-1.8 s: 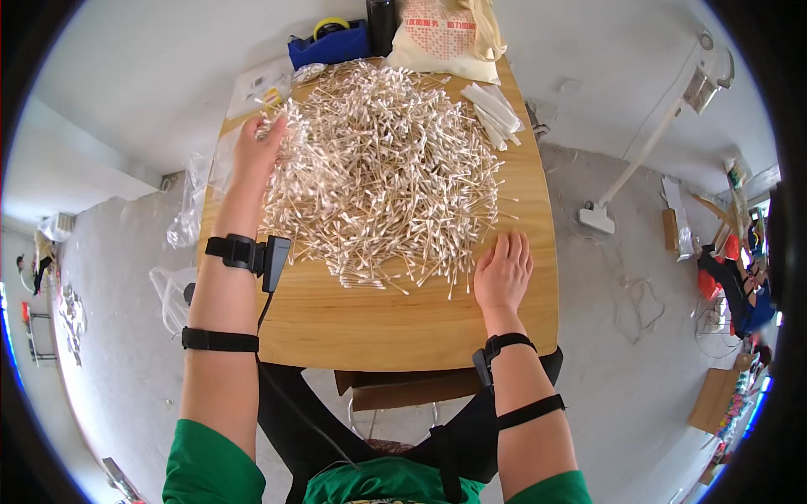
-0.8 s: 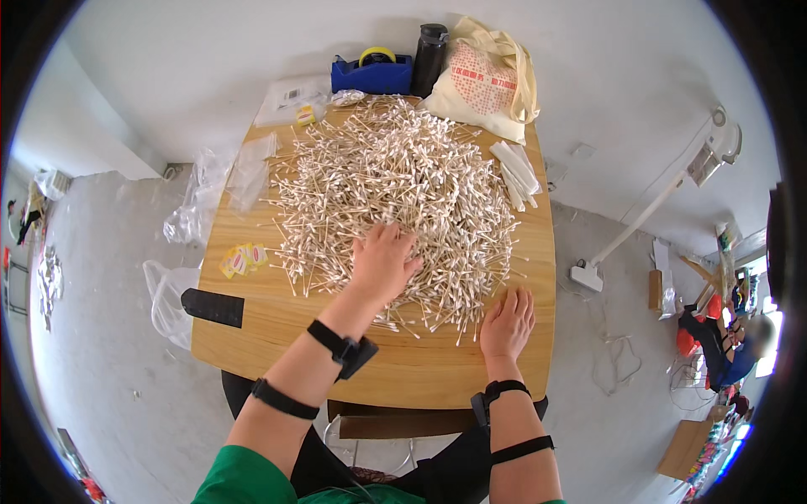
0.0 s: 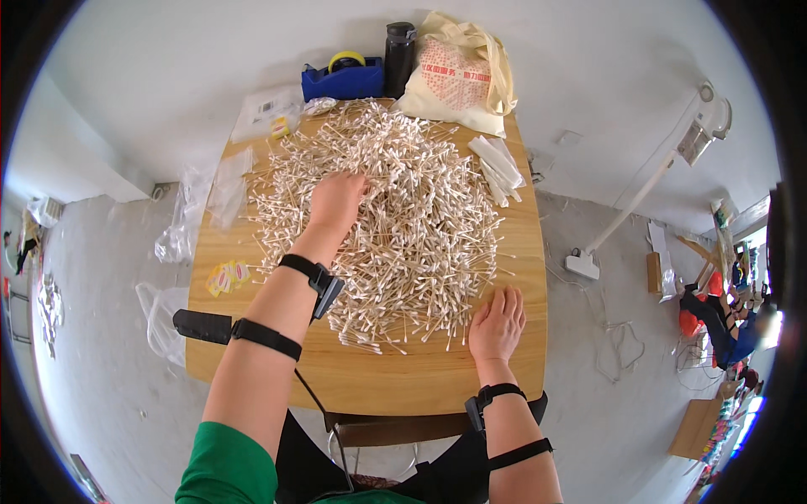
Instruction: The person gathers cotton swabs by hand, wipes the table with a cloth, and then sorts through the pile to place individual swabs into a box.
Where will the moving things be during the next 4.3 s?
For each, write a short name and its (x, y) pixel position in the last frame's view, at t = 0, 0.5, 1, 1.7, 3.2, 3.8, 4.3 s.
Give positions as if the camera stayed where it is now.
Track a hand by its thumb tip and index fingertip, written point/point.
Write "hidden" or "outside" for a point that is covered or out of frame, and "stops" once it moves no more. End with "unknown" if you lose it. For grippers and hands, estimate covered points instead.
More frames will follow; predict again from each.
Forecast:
left hand: (357, 187)/(357, 190) (336, 189)/(331, 192) (384, 449)/(381, 447) (359, 338)/(389, 303) (271, 233)/(241, 207) (411, 328)/(424, 309) (437, 302)/(474, 295)

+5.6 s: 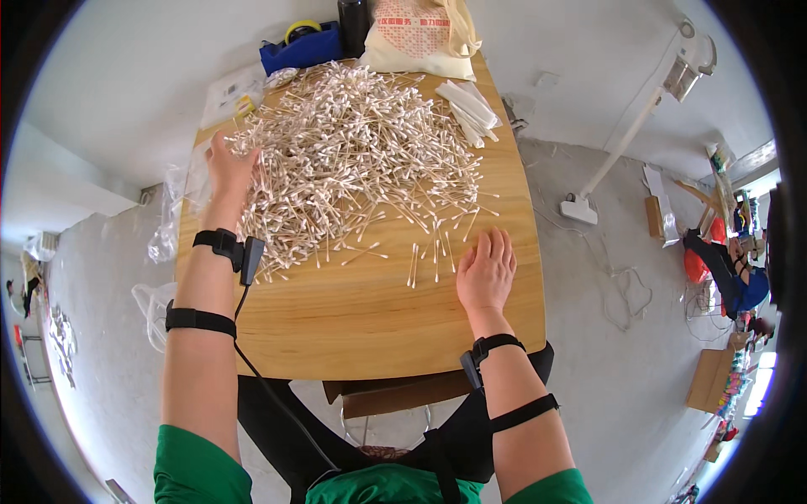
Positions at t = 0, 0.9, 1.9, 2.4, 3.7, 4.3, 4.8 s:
pile of cotton swabs: (345, 161) (337, 155) (337, 149) (333, 149) (321, 150) (328, 143) (330, 146)
white cloth: (468, 111) (468, 111) (468, 111) (468, 111) (465, 183) (382, 207) (346, 224)
left hand: (243, 146)/(219, 130) (429, 249)/(432, 234) (350, 213)/(363, 202) (338, 216)/(351, 202) (336, 206)/(357, 184) (284, 255)/(292, 232) (289, 242)/(292, 221)
right hand: (468, 248)/(480, 232) (472, 250)/(483, 235) (472, 249)/(483, 234) (495, 222)/(505, 205) (488, 195)/(475, 161) (388, 234)/(393, 205) (374, 248)/(357, 224)

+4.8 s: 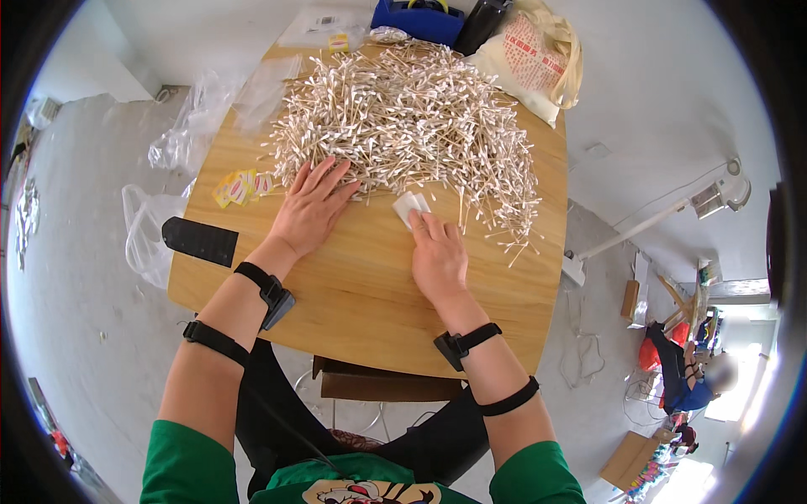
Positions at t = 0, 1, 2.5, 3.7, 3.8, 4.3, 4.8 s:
white cloth: (412, 209) (371, 371) (519, 232) (506, 215) (507, 215) (502, 207) (473, 188)
left hand: (343, 203)/(356, 183) (326, 271)/(327, 246) (468, 195)/(492, 193) (477, 207)/(490, 202) (474, 198)/(485, 192) (472, 182)/(476, 179) (438, 187)/(465, 179)
right hand: (424, 241)/(417, 212) (397, 383)/(374, 369) (518, 258)/(514, 238) (500, 239)/(505, 216) (501, 241)/(506, 217) (495, 233)/(506, 209) (476, 213)/(476, 188)

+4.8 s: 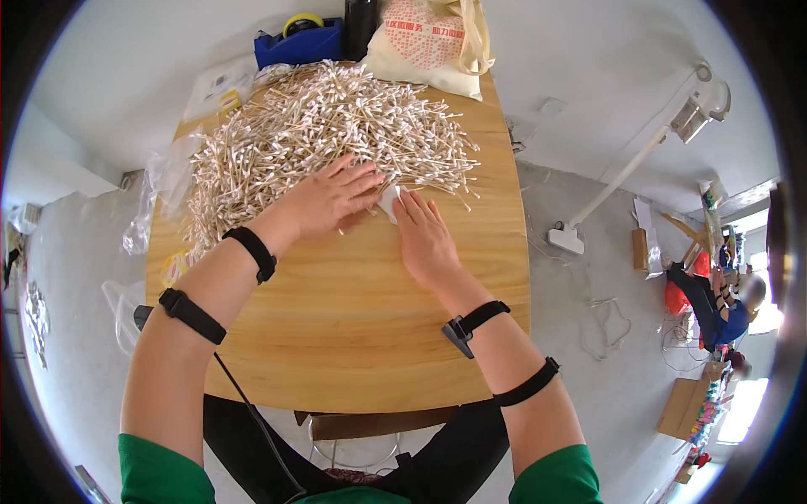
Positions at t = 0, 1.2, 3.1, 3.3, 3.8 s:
pile of cotton swabs: (320, 141) (308, 154) (297, 156) (297, 154) (307, 152)
white cloth: (392, 203) (337, 278) (316, 234) (315, 250) (327, 402)
left hand: (355, 214)/(381, 195) (325, 262)/(334, 248) (303, 247)/(298, 241) (295, 246)/(292, 239) (293, 240)/(292, 238)
right hand: (406, 228)/(398, 200) (363, 293)/(341, 272) (347, 251)/(329, 235) (345, 268)/(323, 252) (353, 412)/(332, 402)

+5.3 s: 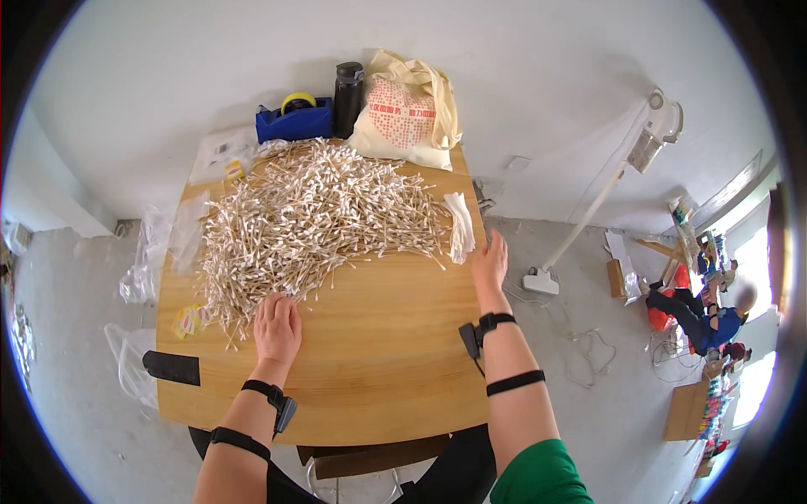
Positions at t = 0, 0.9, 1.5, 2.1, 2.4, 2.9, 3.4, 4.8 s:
single cotton swab: hidden hidden hidden (352, 276) (352, 311) (359, 296) hidden hidden
left hand: (294, 308)/(292, 304) (371, 257)/(369, 256) (406, 253)/(407, 250) (355, 274)/(349, 276) (350, 297)/(347, 304) (355, 298)/(343, 299) (309, 289)/(306, 295) (367, 447)/(369, 440)
right hand: (483, 243)/(496, 229) (473, 289)/(492, 285) (469, 288)/(488, 285) (471, 287)/(491, 284) (474, 287)/(494, 285) (476, 287)/(495, 285) (477, 285)/(496, 285) (477, 300)/(493, 290)

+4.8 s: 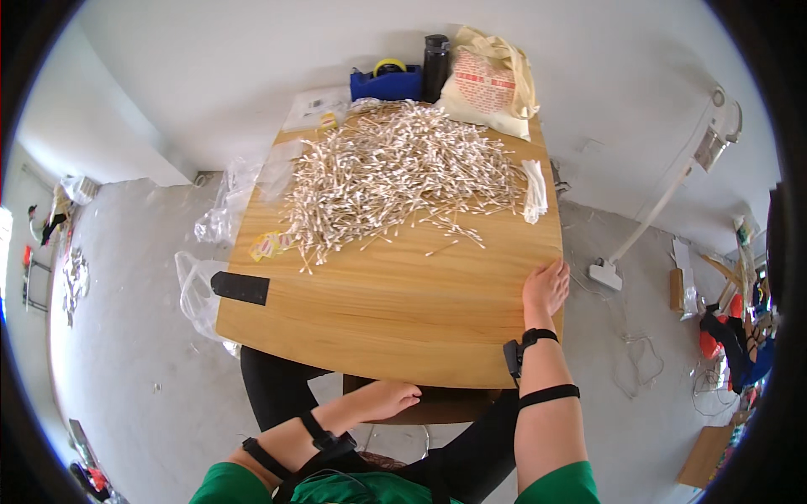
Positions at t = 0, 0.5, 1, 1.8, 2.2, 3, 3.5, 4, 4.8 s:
pile of cotton swabs: (397, 174) (399, 170) (401, 168) (404, 176) (406, 180) (406, 183) (410, 186) (408, 180) (411, 186)
left hand: (410, 394)/(414, 388) (327, 228)/(289, 193) (369, 196)/(348, 174) (460, 265)/(464, 254) (421, 314)/(438, 294) (433, 335)/(425, 289) (387, 253)/(382, 222) (449, 257)/(442, 214) (339, 181)/(332, 176)
right hand: (541, 266)/(557, 259) (546, 266)/(558, 261) (542, 265)/(553, 261) (544, 267)/(556, 263) (542, 267)/(555, 263) (485, 255)/(504, 237) (529, 262)/(546, 250) stops

